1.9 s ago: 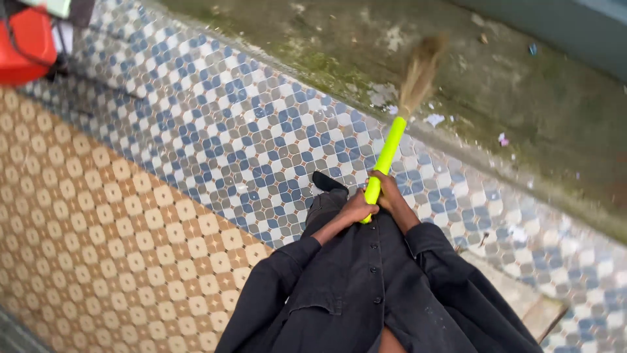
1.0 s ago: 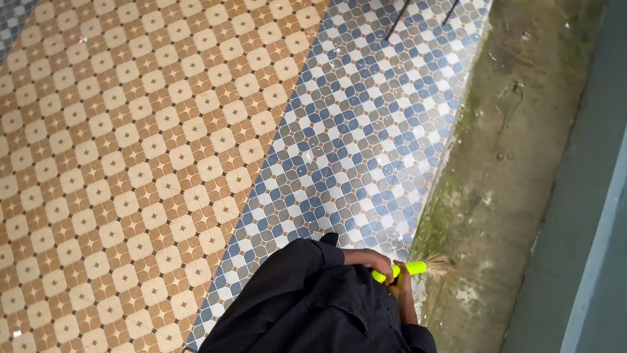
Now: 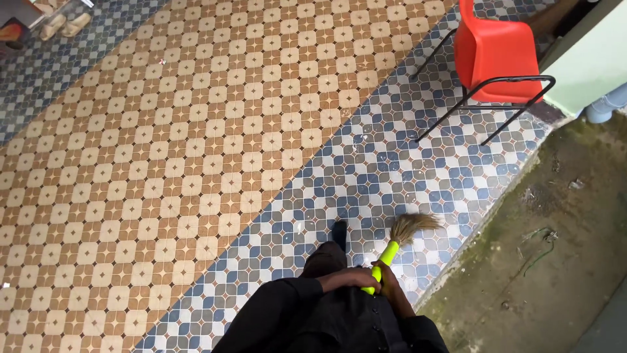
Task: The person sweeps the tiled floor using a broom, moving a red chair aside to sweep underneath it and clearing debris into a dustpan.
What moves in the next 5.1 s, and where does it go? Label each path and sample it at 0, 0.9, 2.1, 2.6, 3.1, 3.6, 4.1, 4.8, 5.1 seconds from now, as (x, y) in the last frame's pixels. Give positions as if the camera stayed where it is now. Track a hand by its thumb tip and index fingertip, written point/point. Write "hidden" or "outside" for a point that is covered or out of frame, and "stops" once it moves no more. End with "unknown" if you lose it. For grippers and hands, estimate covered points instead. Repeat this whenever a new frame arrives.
grass broom with neon yellow-green handle: (393, 247) (395, 91) outside outside outside outside outside outside outside
left hand: (383, 292)/(375, 287) (411, 120)/(397, 116) outside outside outside outside outside outside outside
right hand: (371, 254)/(365, 257) (393, 107)/(390, 114) outside outside outside outside outside outside outside

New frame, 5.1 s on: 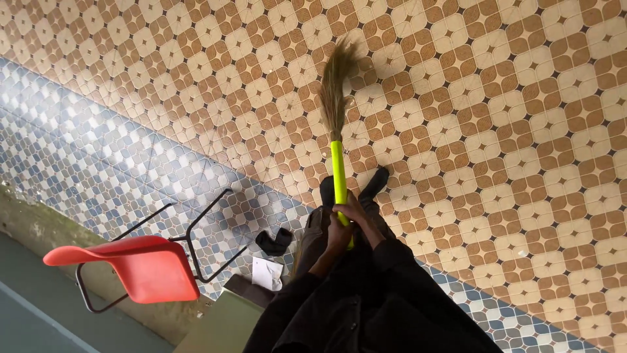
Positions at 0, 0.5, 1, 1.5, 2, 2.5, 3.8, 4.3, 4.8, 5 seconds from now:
grass broom with neon yellow-green handle: (337, 144) (421, 111) (329, 86) (335, 44) (357, 54) (294, 29) outside outside outside outside
left hand: (356, 220)/(339, 213) (406, 203)/(383, 181) (337, 155)/(325, 150) (350, 139)/(333, 129) (355, 119)/(346, 117) (331, 107)/(317, 102) (402, 1)/outside outside outside outside
right hand: (329, 205)/(335, 189) (387, 174)/(399, 164) (314, 142)/(325, 125) (331, 123)/(338, 104) (337, 105)/(353, 97) (307, 96)/(318, 70) (371, 4)/outside outside outside outside

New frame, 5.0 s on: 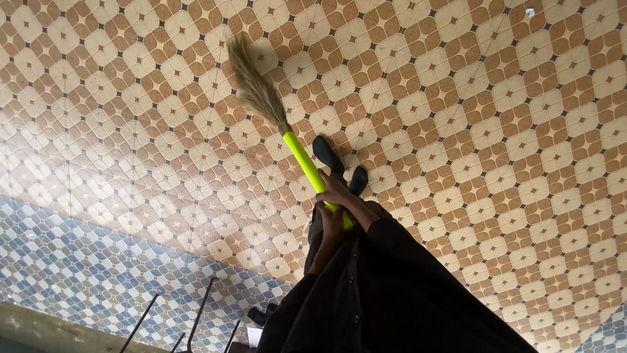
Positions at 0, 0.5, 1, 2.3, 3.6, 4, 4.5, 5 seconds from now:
grass broom with neon yellow-green handle: (288, 135) (427, 71) (326, 59) (225, 5) outside outside (278, 53) outside
left hand: (342, 202)/(328, 193) (412, 180)/(398, 159) (348, 133)/(343, 128) (283, 69)/(279, 69) outside outside outside outside
right hand: (317, 198)/(319, 167) (396, 153)/(416, 133) (320, 125)/(333, 91) (255, 69)/(258, 41) outside outside outside outside

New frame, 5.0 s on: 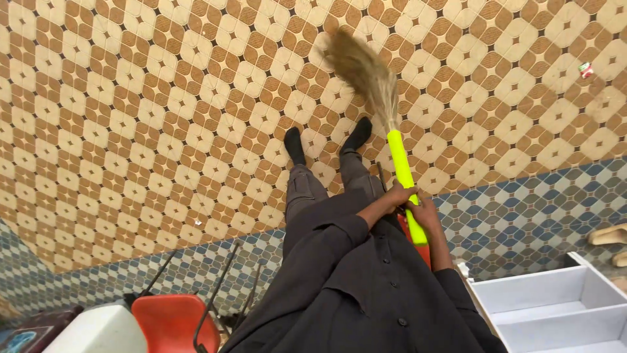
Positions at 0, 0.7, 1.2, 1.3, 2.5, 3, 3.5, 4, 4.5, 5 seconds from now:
grass broom with neon yellow-green handle: (394, 135) (280, 109) (306, 73) (338, 50) (240, 23) outside outside outside outside outside
left hand: (418, 190)/(411, 189) (339, 149)/(329, 148) (350, 109)/(344, 110) (369, 106)/(357, 103) (284, 58)/(266, 64) (330, 35)/(318, 15) (221, 9)/(212, 14) outside outside outside
right hand: (405, 202)/(406, 196) (338, 174)/(336, 145) (342, 140)/(347, 122) (354, 129)/(361, 119) (277, 86)/(281, 70) (302, 58)/(323, 33) (221, 36)/(221, 10) outside outside outside

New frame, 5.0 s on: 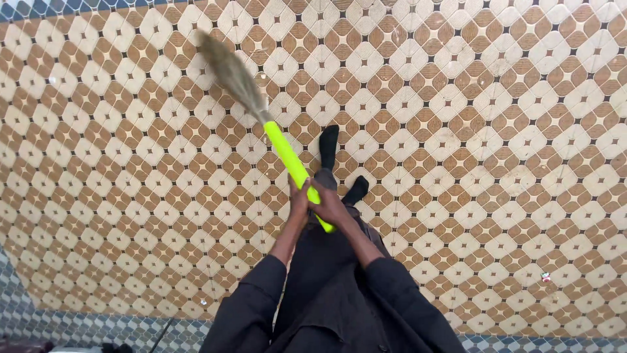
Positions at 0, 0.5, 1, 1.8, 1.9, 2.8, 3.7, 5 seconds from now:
grass broom with neon yellow-green handle: (270, 126) (368, 85) (450, 87) (344, 33) (404, 24) outside outside (589, 155)
left hand: (310, 179)/(293, 170) (386, 146)/(366, 131) (425, 159)/(425, 137) (378, 79)/(364, 80) (427, 81)/(403, 78) (523, 69)/(494, 54) outside (466, 159)/(473, 151)
right hand: (306, 202)/(310, 177) (372, 162)/(385, 147) (394, 170)/(427, 154) (367, 103)/(372, 87) (413, 97)/(421, 83) (515, 88)/(532, 63) outside (472, 124)/(474, 150)

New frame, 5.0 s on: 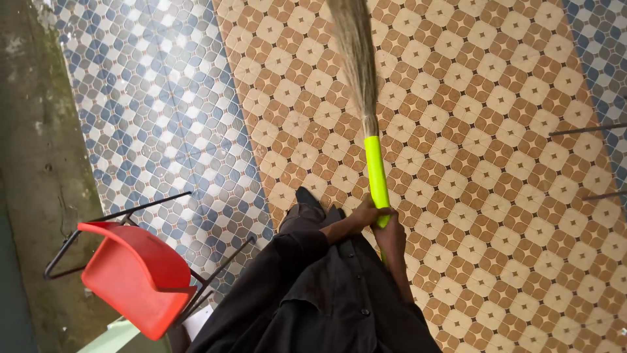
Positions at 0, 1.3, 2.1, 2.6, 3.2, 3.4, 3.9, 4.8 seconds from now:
grass broom with neon yellow-green handle: (371, 137) (310, 103) (324, 151) (282, 170) (237, 165) (221, 121) (209, 52) (192, 61)
left hand: (393, 211)/(385, 198) (290, 152)/(285, 156) (293, 184)/(290, 187) (257, 200)/(259, 199) (189, 185)/(192, 185) (175, 145)/(174, 149) (156, 88)/(157, 92) (146, 89)/(148, 94)
right hand: (372, 223)/(387, 210) (284, 127)/(289, 130) (297, 162)/(296, 169) (246, 172)/(251, 171) (203, 161)/(209, 166) (187, 121)/(196, 129) (170, 68)/(184, 73) (156, 72)/(171, 79)

